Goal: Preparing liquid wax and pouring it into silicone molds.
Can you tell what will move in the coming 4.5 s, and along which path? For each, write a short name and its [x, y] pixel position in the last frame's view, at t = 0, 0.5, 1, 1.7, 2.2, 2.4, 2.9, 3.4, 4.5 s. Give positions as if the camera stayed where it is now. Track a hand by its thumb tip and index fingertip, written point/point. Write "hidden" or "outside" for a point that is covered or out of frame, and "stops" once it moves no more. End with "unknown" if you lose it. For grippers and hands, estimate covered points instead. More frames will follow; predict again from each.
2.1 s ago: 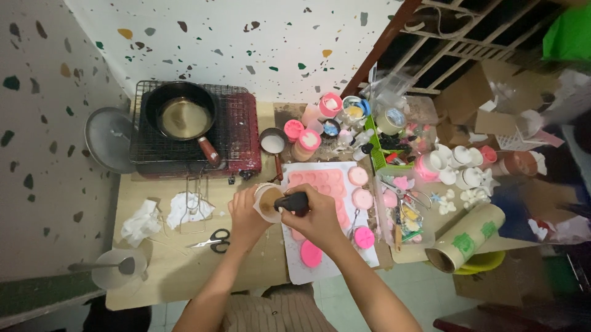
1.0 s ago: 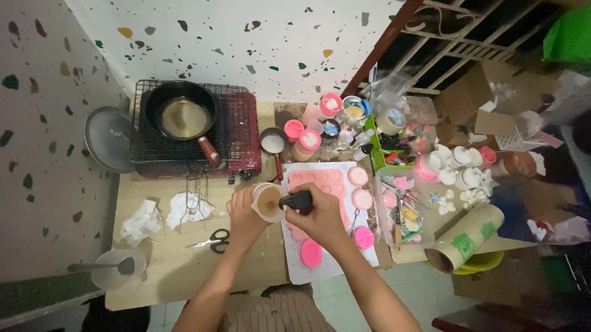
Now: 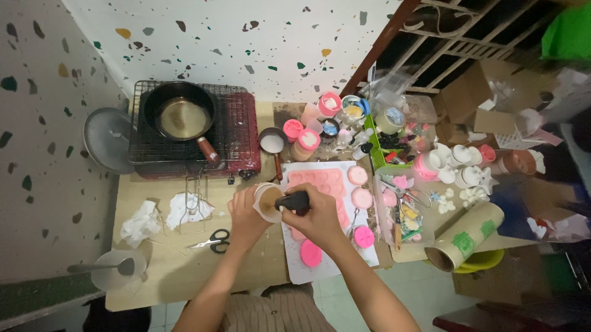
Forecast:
black handheld electric frother: [293, 202] [291, 201] [297, 195] [303, 198] [300, 200] [300, 200] [306, 201] [304, 218] [298, 232]
left hand: [279, 214]/[258, 185] [280, 212]/[260, 186] [285, 220]/[263, 189] [279, 216]/[258, 185] [279, 214]/[258, 185] [278, 216]/[258, 184] [272, 209]/[254, 184] [269, 204]/[249, 180] [262, 200]/[244, 177]
right hand: [285, 209]/[291, 194] [284, 208]/[290, 193] [288, 203]/[295, 186] [294, 204]/[301, 190] [292, 207]/[299, 192] [292, 207]/[299, 191] [299, 207]/[306, 193] [295, 222]/[307, 208] [292, 236]/[304, 222]

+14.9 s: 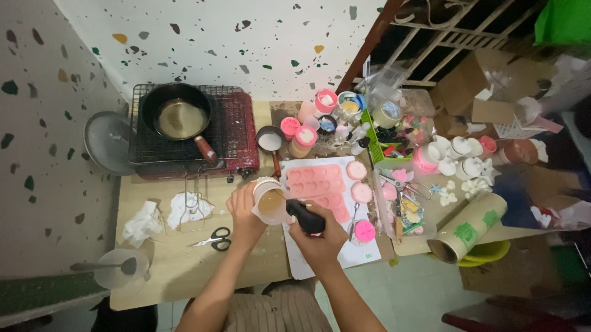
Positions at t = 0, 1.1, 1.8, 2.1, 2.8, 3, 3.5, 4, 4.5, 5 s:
black handheld electric frother: [306, 217] [297, 229] [306, 219] [306, 219] [303, 206] [302, 202] [301, 197] [302, 196] [299, 200] [292, 205]
left hand: [271, 204]/[255, 181] [271, 204]/[255, 179] [278, 209]/[260, 184] [277, 206]/[259, 183] [285, 217]/[267, 188] [287, 220]/[268, 190] [286, 225]/[266, 187] [285, 221]/[265, 186] [283, 213]/[264, 184] [287, 217]/[267, 184]
right hand: [297, 219]/[311, 206] [289, 231]/[301, 217] [297, 220]/[311, 207] [298, 220]/[311, 207] [293, 208]/[304, 197] [291, 205]/[301, 194] [289, 199]/[300, 191] [289, 198]/[302, 191] [287, 204]/[297, 197] [280, 209]/[291, 199]

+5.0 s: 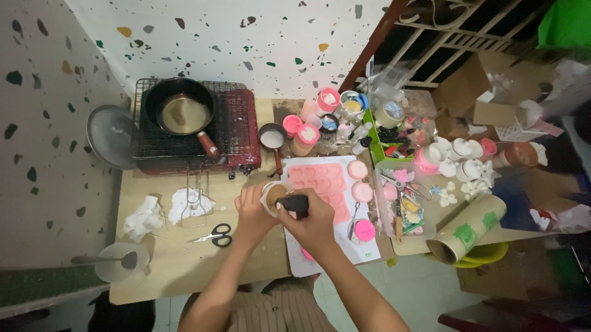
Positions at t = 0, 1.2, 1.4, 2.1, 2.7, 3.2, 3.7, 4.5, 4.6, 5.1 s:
black handheld electric frother: [294, 204] [303, 196] [304, 196] [304, 198] [299, 199] [305, 192] [311, 191] [308, 194] stops
right hand: [281, 207]/[292, 197] [291, 199]/[302, 190] [292, 198]/[303, 190] [292, 201]/[303, 193] [287, 202]/[297, 195] [292, 194]/[303, 186] [300, 192]/[310, 184] [297, 196]/[308, 188] stops

